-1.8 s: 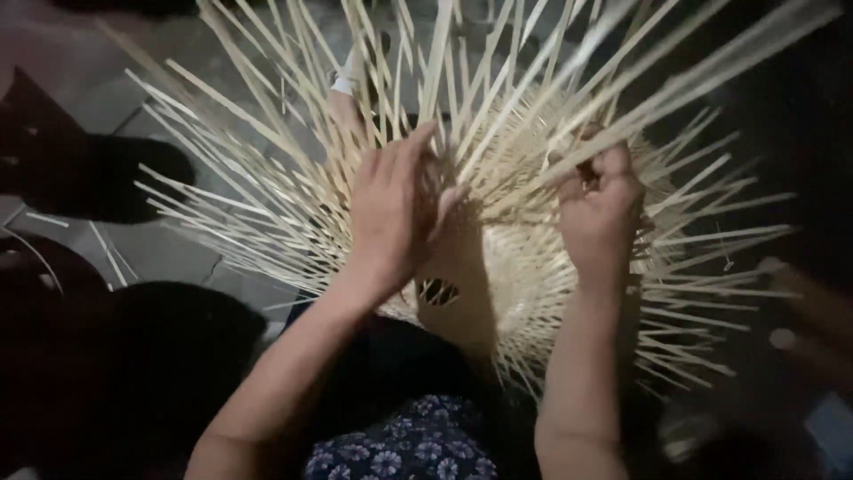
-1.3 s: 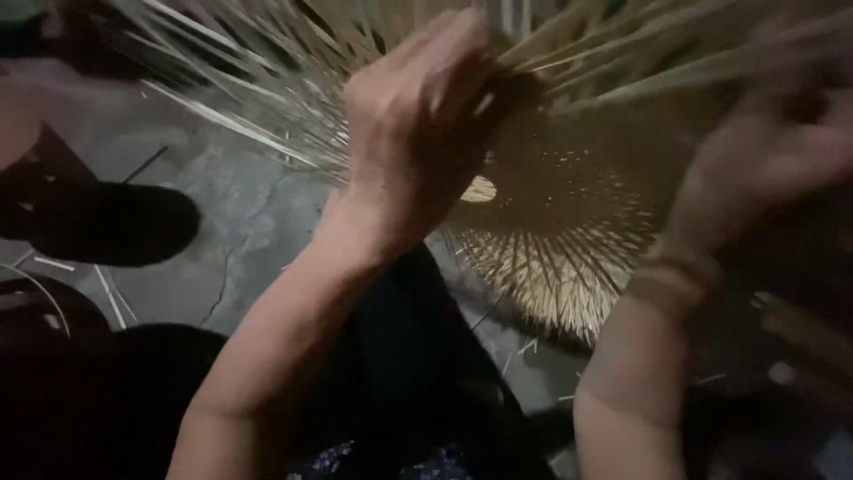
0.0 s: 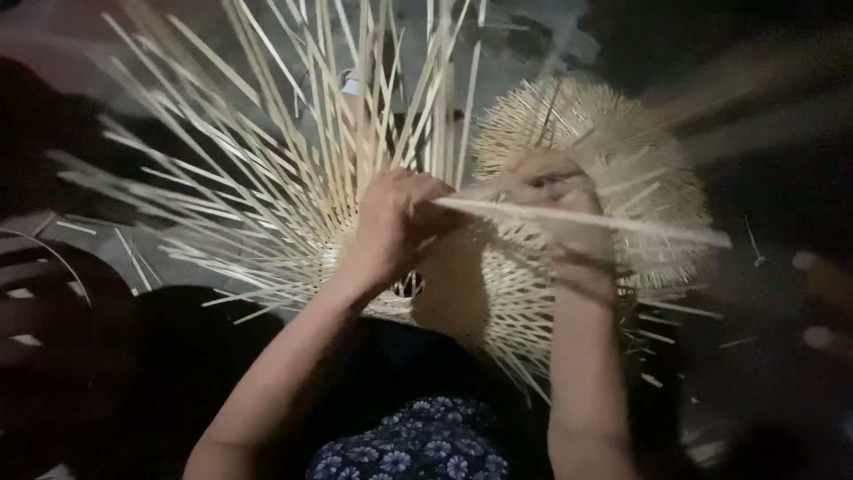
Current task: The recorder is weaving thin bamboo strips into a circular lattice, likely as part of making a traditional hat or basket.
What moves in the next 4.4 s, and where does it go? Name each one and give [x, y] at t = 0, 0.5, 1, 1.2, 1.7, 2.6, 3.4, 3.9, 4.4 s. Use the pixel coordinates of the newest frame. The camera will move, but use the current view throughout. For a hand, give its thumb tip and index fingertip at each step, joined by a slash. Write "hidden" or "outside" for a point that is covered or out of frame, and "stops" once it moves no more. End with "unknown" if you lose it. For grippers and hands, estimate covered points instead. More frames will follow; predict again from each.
unfinished bamboo lattice with long loose strips: [424, 249] [427, 250] [425, 255] [417, 249] [422, 251] [429, 250] [459, 252] [431, 234] [420, 236]
left hand: [464, 213]/[451, 210] [462, 216]/[457, 205] [456, 230]/[467, 216] [455, 212]/[456, 206] [472, 221]/[473, 212] [463, 218]/[477, 209] [446, 203]/[435, 192] [435, 202]/[430, 193] [447, 189]/[443, 182]
right hand: [513, 199]/[522, 192] [540, 157]/[553, 140] [530, 150]/[542, 136] [529, 165]/[537, 162] [529, 190]/[536, 187] [519, 174]/[528, 165] [560, 245]/[540, 218] [560, 159]/[572, 132] [541, 161]/[546, 142]

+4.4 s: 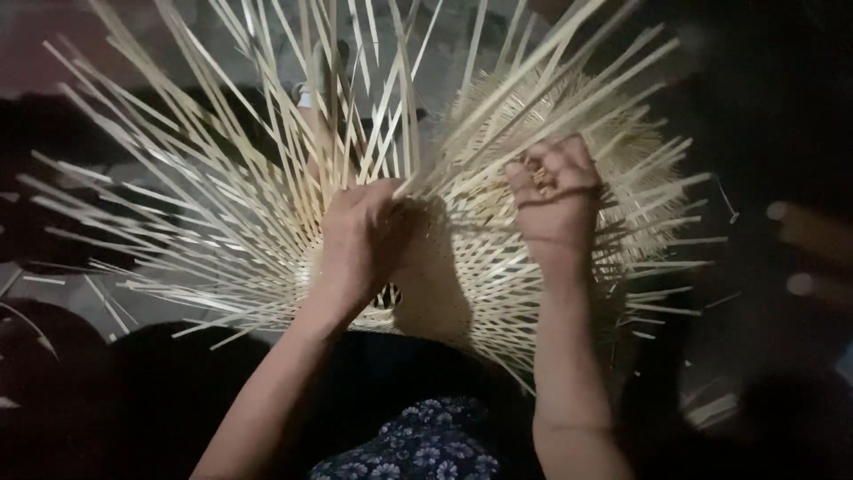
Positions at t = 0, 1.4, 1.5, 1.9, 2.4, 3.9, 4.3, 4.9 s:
unfinished bamboo lattice with long loose strips: [393, 256] [400, 271] [400, 271] [397, 270] stops
left hand: [413, 207]/[409, 201] [422, 230]/[423, 216] [422, 227]/[422, 216] [423, 221]/[409, 220] [426, 224]/[413, 224] [422, 231]/[413, 221] [421, 222]/[416, 209] [433, 233]/[441, 225]
right hand: [503, 168]/[505, 149] [526, 144]/[530, 126] [526, 139]/[524, 128] [514, 155]/[513, 135] [523, 149]/[532, 133] [525, 173]/[537, 159] [505, 171]/[521, 170] [465, 185]/[481, 178]

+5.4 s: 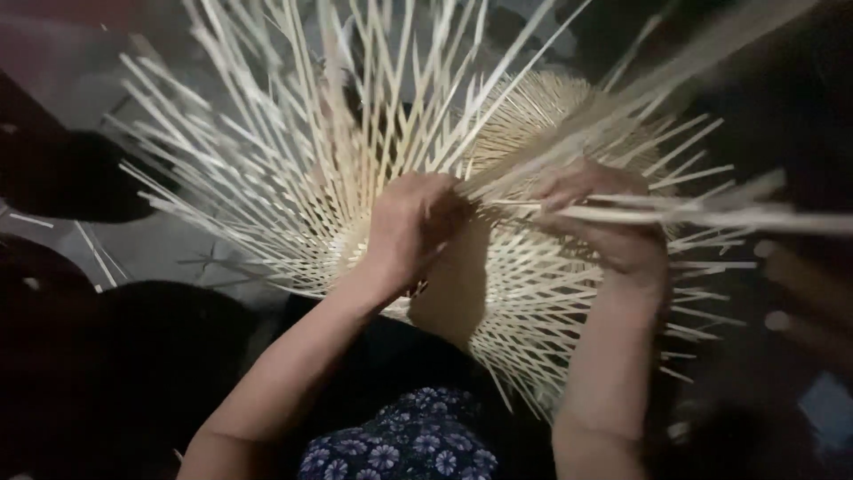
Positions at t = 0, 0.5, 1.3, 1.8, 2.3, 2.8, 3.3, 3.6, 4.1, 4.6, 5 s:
unfinished bamboo lattice with long loose strips: [424, 249] [426, 252] [439, 257] [443, 245] [433, 246] [429, 250] [429, 250] [433, 250] stops
left hand: [464, 211]/[458, 202] [459, 205]/[440, 203] [418, 202]/[400, 174] [461, 215]/[451, 193] [466, 219]/[461, 195] [458, 224]/[455, 192] [469, 218]/[460, 198] [468, 226]/[476, 216] [471, 222]/[471, 209] [468, 216]/[468, 208] [475, 223]/[483, 201]
right hand: [560, 215]/[555, 210] [567, 249]/[543, 232] [508, 179]/[520, 165] [535, 154]/[530, 170] [578, 133]/[584, 130] [577, 139]/[576, 144] [526, 173]/[516, 167] [493, 185]/[509, 178] [530, 179]/[531, 179] [541, 135]/[565, 122] [534, 140]/[538, 121]

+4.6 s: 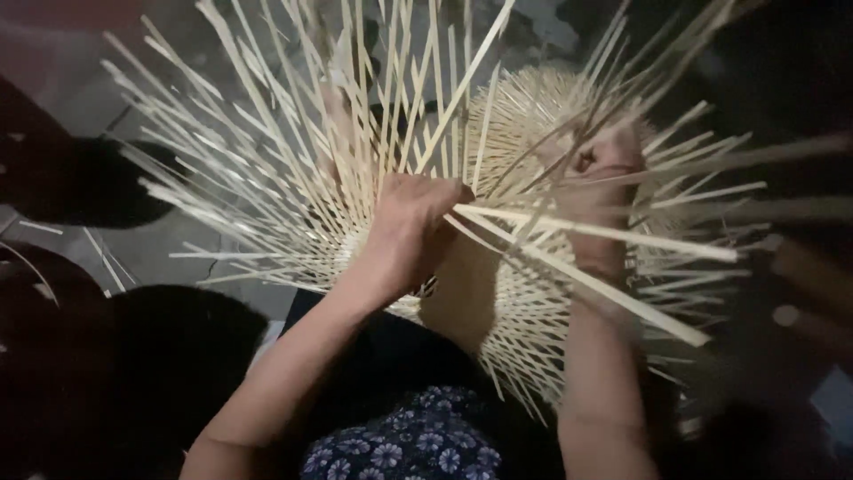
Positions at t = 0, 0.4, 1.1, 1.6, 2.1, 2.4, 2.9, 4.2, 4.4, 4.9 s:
left hand: [465, 220]/[464, 212] [472, 227]/[479, 204] [456, 222]/[473, 210] [470, 234]/[486, 229] [467, 227]/[473, 216] [468, 202]/[454, 200] [470, 215]/[468, 214] [473, 200]/[468, 170] [459, 177]/[428, 140] [481, 213]/[472, 187]
right hand: [536, 138]/[560, 124] [529, 142]/[533, 124] [573, 139]/[574, 144] [498, 166]/[510, 148] [513, 164]/[518, 167] [603, 166]/[563, 166] [536, 147]/[539, 159] [526, 147]/[551, 117] [536, 152]/[538, 134] [531, 158]/[544, 155]

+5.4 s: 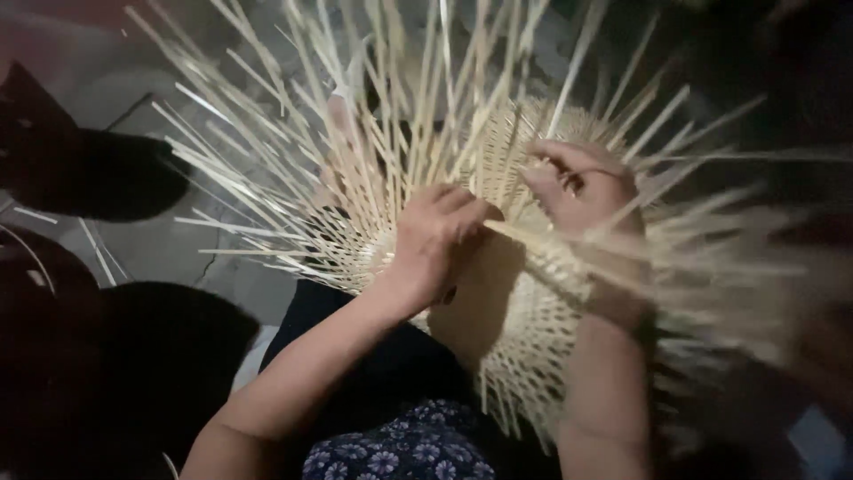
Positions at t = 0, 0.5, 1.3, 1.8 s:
right hand: [533, 167]/[538, 152] [573, 240]/[575, 230] [515, 183]/[531, 159] [625, 214]/[585, 203]

